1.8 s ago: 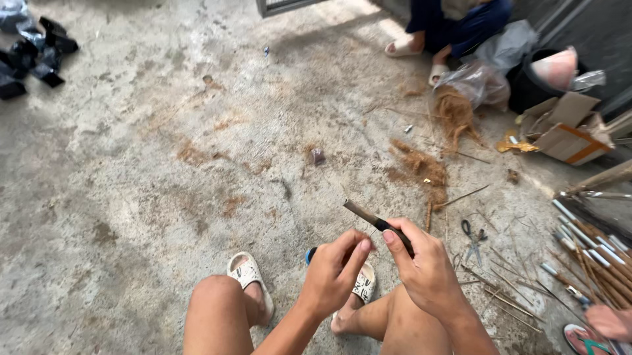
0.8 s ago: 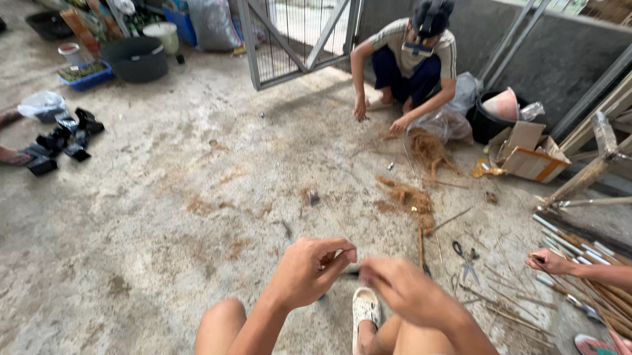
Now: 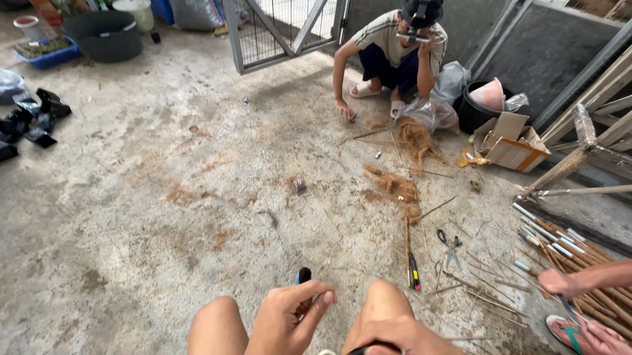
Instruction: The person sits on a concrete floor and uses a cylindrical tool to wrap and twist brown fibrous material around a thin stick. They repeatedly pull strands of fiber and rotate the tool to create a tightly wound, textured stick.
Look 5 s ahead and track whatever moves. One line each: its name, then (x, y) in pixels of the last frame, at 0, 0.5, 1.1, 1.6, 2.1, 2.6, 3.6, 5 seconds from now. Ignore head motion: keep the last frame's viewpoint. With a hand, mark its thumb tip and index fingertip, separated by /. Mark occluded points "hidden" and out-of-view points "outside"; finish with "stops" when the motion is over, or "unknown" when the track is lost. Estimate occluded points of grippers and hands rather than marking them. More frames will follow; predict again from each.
short wooden stick wrapped with black thread: (361, 350) (366, 325) (357, 268) (352, 310) (376, 341) (369, 317) (382, 336) (383, 313)
left hand: (330, 300)/(331, 297) (336, 302)/(337, 301) (340, 301)/(339, 297) (345, 318)/(350, 310) (347, 324)/(348, 322) (360, 328)/(359, 328) (371, 342)/(369, 341) outside/(369, 349)
right hand: (360, 349)/(351, 348) (383, 312)/(370, 322) (376, 272)/(359, 264) (368, 320)/(367, 319) (390, 316)/(380, 323) (389, 325)/(388, 330) (389, 341)/(392, 345) (412, 319)/(411, 326)

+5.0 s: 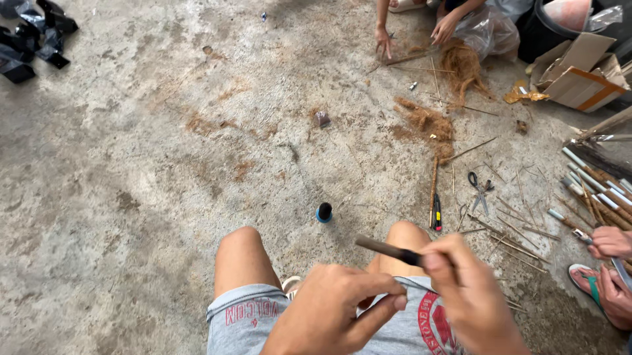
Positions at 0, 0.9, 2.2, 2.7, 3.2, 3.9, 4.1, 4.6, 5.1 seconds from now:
short wooden stick wrapped with black thread: (407, 256) (406, 261) (411, 271) (396, 295) (407, 254) (403, 284) (409, 256) (404, 331) (395, 260)
left hand: (392, 303)/(394, 295) (390, 301)/(391, 295) (389, 299)/(388, 297) (388, 293)/(389, 290) (392, 296)/(392, 292) (389, 290)/(390, 284) (388, 291)/(390, 286) (388, 284)/(385, 282) (387, 296)/(385, 291)
right hand: (438, 266)/(436, 271) (437, 265)/(435, 266) (435, 261)/(430, 262) (406, 318)/(410, 316) (439, 263)/(436, 263) (416, 293)/(413, 288) (441, 261)/(434, 261) (412, 311)/(405, 310) (425, 266)/(423, 268)

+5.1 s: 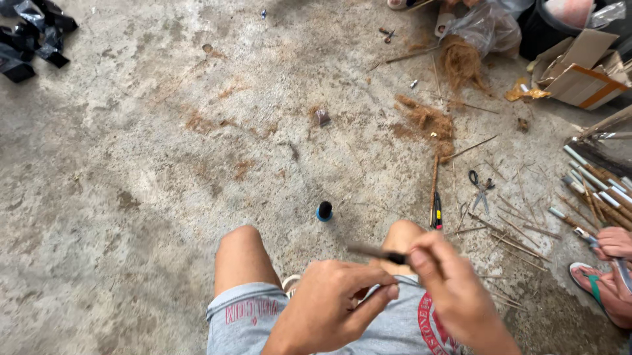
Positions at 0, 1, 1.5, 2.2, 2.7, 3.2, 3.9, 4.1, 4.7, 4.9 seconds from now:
short wooden stick wrapped with black thread: (395, 257) (396, 276) (410, 280) (399, 255) (387, 318) (407, 259) (417, 270) (383, 325) (397, 280) (413, 301)
left hand: (387, 293)/(385, 289) (383, 291)/(383, 286) (383, 296)/(390, 289) (381, 288)/(376, 287) (380, 283)/(379, 279) (388, 291)/(388, 288) (384, 296)/(387, 291) (385, 290)/(385, 289) (384, 293)/(386, 290) (382, 294)/(385, 290)
right hand: (426, 263)/(424, 266) (410, 282)/(408, 277) (433, 263)/(424, 271) (425, 260)/(421, 266) (404, 306)/(401, 304) (438, 260)/(430, 265) (438, 261)/(431, 262) (400, 315)/(402, 314) (413, 286)/(412, 290) (426, 274)/(414, 279)

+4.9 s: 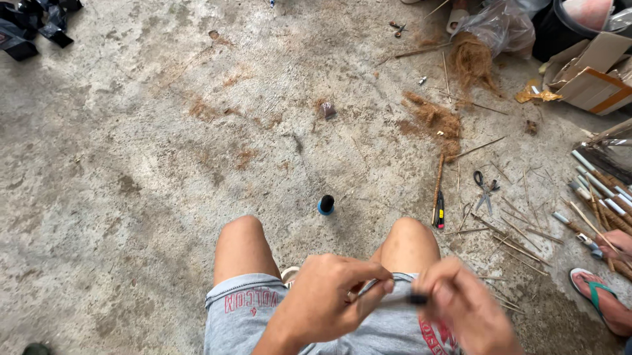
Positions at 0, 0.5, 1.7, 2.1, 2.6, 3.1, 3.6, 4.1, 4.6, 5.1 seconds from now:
short wooden stick wrapped with black thread: (415, 299) (397, 274) (384, 322) (389, 267) (382, 280) (375, 294) (378, 340) (372, 271) (367, 308) (378, 274)
left hand: (384, 290)/(387, 286) (387, 290)/(390, 284) (379, 291)/(378, 305) (389, 309)/(385, 313) (379, 310)/(380, 310) (361, 295)/(362, 293) (361, 308)/(364, 310) (366, 300)/(368, 295) (354, 293)/(357, 289) (362, 289)/(360, 294)
right hand: (429, 272)/(416, 277) (407, 275)/(405, 276) (409, 328)/(405, 324) (405, 279)/(404, 266) (399, 289)/(399, 282) (378, 300)/(383, 298) (400, 346)/(407, 339) (387, 281)/(384, 266) (380, 309)/(371, 301) (398, 273)/(384, 274)

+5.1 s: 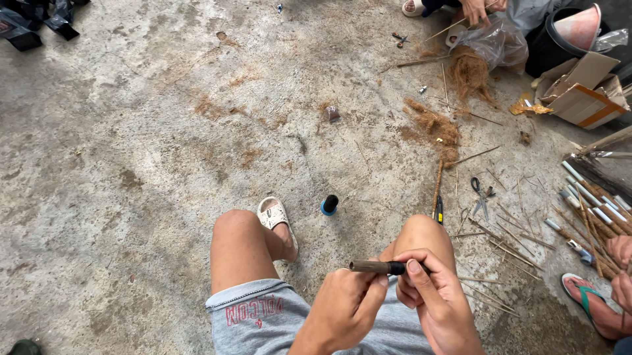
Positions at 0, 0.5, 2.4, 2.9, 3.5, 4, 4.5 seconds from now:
short wooden stick wrapped with black thread: (393, 267) (360, 259) hidden (272, 172) (324, 133) (307, 180) (348, 179)
black and yellow utility knife: (439, 210) (439, 210) (441, 202) (428, 192) (379, 169) (402, 161) (424, 159)
left hand: (383, 278)/(379, 284) (368, 256)/(364, 280) (311, 214)/(306, 221) (272, 161)/(278, 175) (314, 129)/(328, 157) (302, 169)/(317, 190) (343, 165)/(353, 187)
right hand: (414, 265)/(399, 267) (374, 275)/(378, 264) (431, 211)/(443, 210) (418, 205)/(418, 207) (369, 198)/(372, 172) (397, 186)/(409, 159) (420, 186)/(434, 156)

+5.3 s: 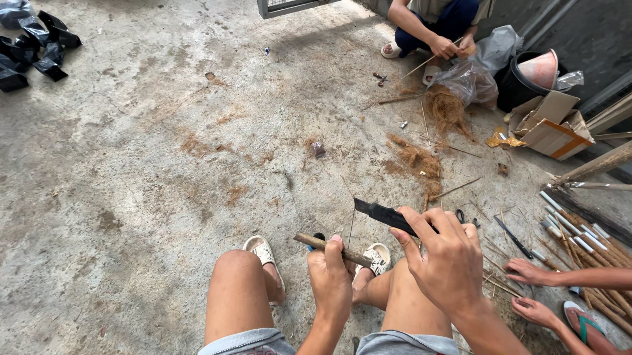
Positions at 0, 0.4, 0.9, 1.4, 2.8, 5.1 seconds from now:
short wooden stick wrapped with black thread: (334, 250) (316, 248) (259, 210) (284, 222) (308, 223) (527, 203)
black and yellow utility knife: (393, 218) (429, 200) (398, 225) (366, 206) (370, 229) hidden
left hand: (335, 239)/(343, 265) (318, 234)/(329, 262) (267, 201)/(273, 230) (285, 214)/(287, 239) (308, 210)/(309, 233) unknown
right hand: (393, 233)/(402, 209) (427, 208)/(439, 194) (394, 233)/(399, 233) (356, 211)/(366, 213) (320, 199)/(314, 213) (519, 198)/(513, 194)

